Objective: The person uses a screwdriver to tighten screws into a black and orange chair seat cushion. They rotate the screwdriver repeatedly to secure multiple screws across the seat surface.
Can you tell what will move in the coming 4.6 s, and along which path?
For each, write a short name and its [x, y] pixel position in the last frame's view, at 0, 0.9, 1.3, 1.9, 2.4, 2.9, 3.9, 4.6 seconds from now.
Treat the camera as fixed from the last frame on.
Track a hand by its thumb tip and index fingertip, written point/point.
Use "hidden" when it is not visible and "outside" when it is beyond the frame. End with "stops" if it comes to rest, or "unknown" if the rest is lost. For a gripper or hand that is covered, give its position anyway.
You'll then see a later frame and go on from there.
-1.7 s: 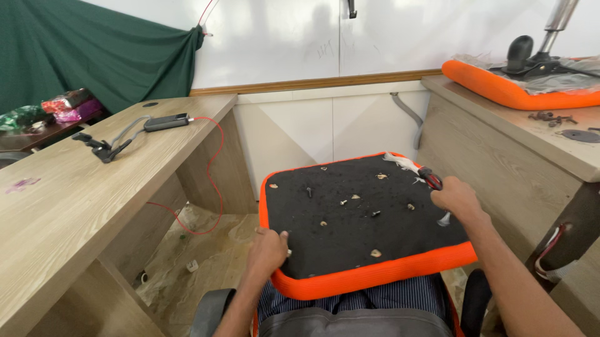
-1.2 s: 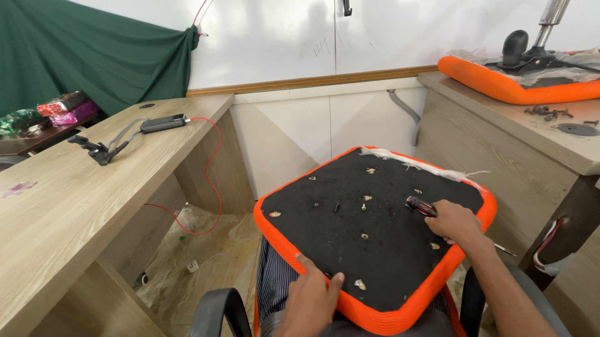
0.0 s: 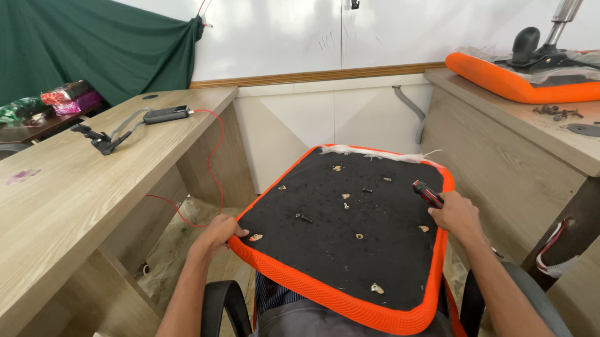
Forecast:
red and black screwdriver: [434, 199] [389, 197] [375, 212] [379, 222] [384, 229] [382, 239] stops
left hand: [245, 231]/[239, 230] [324, 240]/[325, 234] [372, 274]/[375, 264] [374, 278]/[378, 270] [374, 282]/[376, 274] [373, 287]/[375, 279] [376, 273]/[381, 270] [377, 279]/[381, 275]
right hand: [431, 211]/[437, 202] [362, 192]/[386, 214] [347, 215]/[377, 229] [349, 228]/[379, 239] [363, 210]/[379, 223] [353, 229]/[381, 244] [383, 235]/[377, 215] [382, 241]/[373, 224]

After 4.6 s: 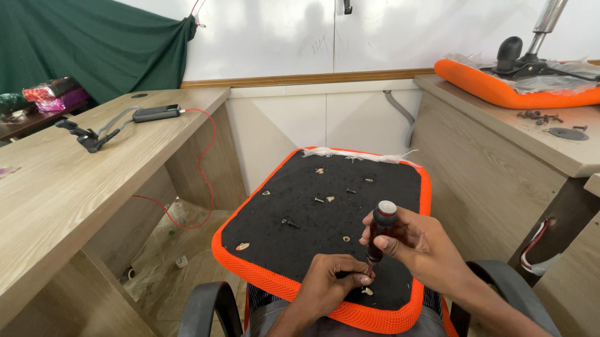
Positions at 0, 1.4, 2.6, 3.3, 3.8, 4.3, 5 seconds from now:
right hand: [376, 240]/[367, 224] [381, 240]/[366, 214] [380, 241]/[370, 214] [379, 242]/[374, 208] [380, 241]/[369, 210] [374, 234]/[363, 215] [359, 229]/[355, 224]

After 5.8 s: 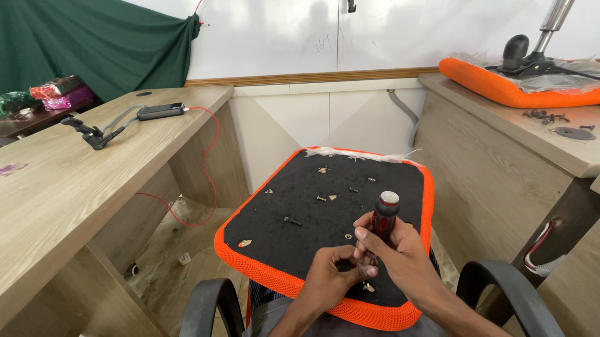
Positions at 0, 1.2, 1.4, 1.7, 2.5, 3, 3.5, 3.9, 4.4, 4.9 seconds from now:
red and black screwdriver: [381, 228] [369, 224] [373, 224] [371, 221] [374, 224] [374, 223] [372, 224] [373, 224] [374, 223] [379, 223]
right hand: [361, 229]/[357, 229] [371, 215]/[368, 181] [373, 215]/[366, 175] [363, 219]/[372, 196] [379, 226]/[366, 212] [387, 217]/[360, 213] [379, 224]/[358, 211] [381, 220]/[360, 211] [383, 222]/[359, 211] [384, 227]/[364, 211]

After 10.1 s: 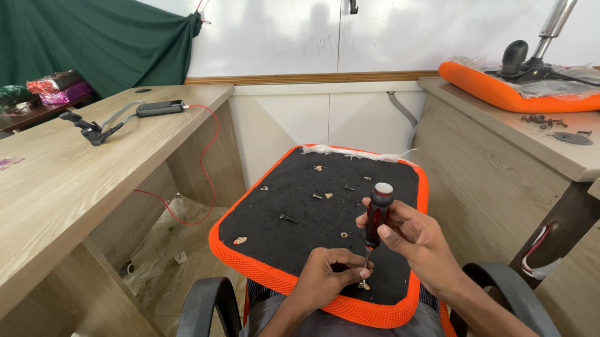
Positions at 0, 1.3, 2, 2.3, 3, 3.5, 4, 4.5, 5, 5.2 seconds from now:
right hand: [379, 229]/[369, 205] [372, 235]/[365, 209] [379, 228]/[367, 212] [375, 228]/[368, 210] [370, 235]/[361, 211] [375, 228]/[361, 213] [376, 228]/[362, 208] [368, 234]/[361, 211] [373, 228]/[362, 209] [366, 231]/[363, 207]

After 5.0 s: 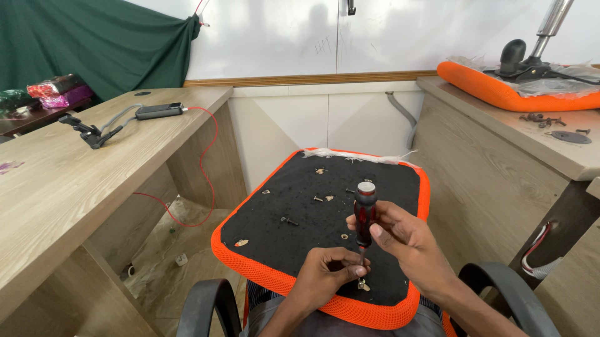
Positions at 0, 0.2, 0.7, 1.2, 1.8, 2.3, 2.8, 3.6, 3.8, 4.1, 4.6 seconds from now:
red and black screwdriver: [364, 224] [366, 225] [367, 224] [377, 213] [382, 205] [376, 209] [377, 209] [366, 209] [369, 206] [371, 204] [376, 202]
left hand: [364, 270]/[367, 266] [364, 271]/[367, 266] [365, 271]/[368, 266] [372, 261]/[370, 258] [374, 244]/[374, 240] [372, 249]/[372, 244] [374, 249]/[375, 245] [375, 250]/[374, 245] [374, 248]/[371, 244] [374, 244]/[375, 238] [367, 231]/[365, 215]
right hand: [371, 229]/[361, 210] [364, 232]/[361, 208] [367, 230]/[365, 206] [381, 214]/[372, 202] [384, 207]/[377, 192] [377, 215]/[368, 198] [370, 218]/[367, 195] [371, 212]/[369, 189] [370, 209]/[369, 189] [375, 208]/[372, 188] [376, 208]/[371, 186]

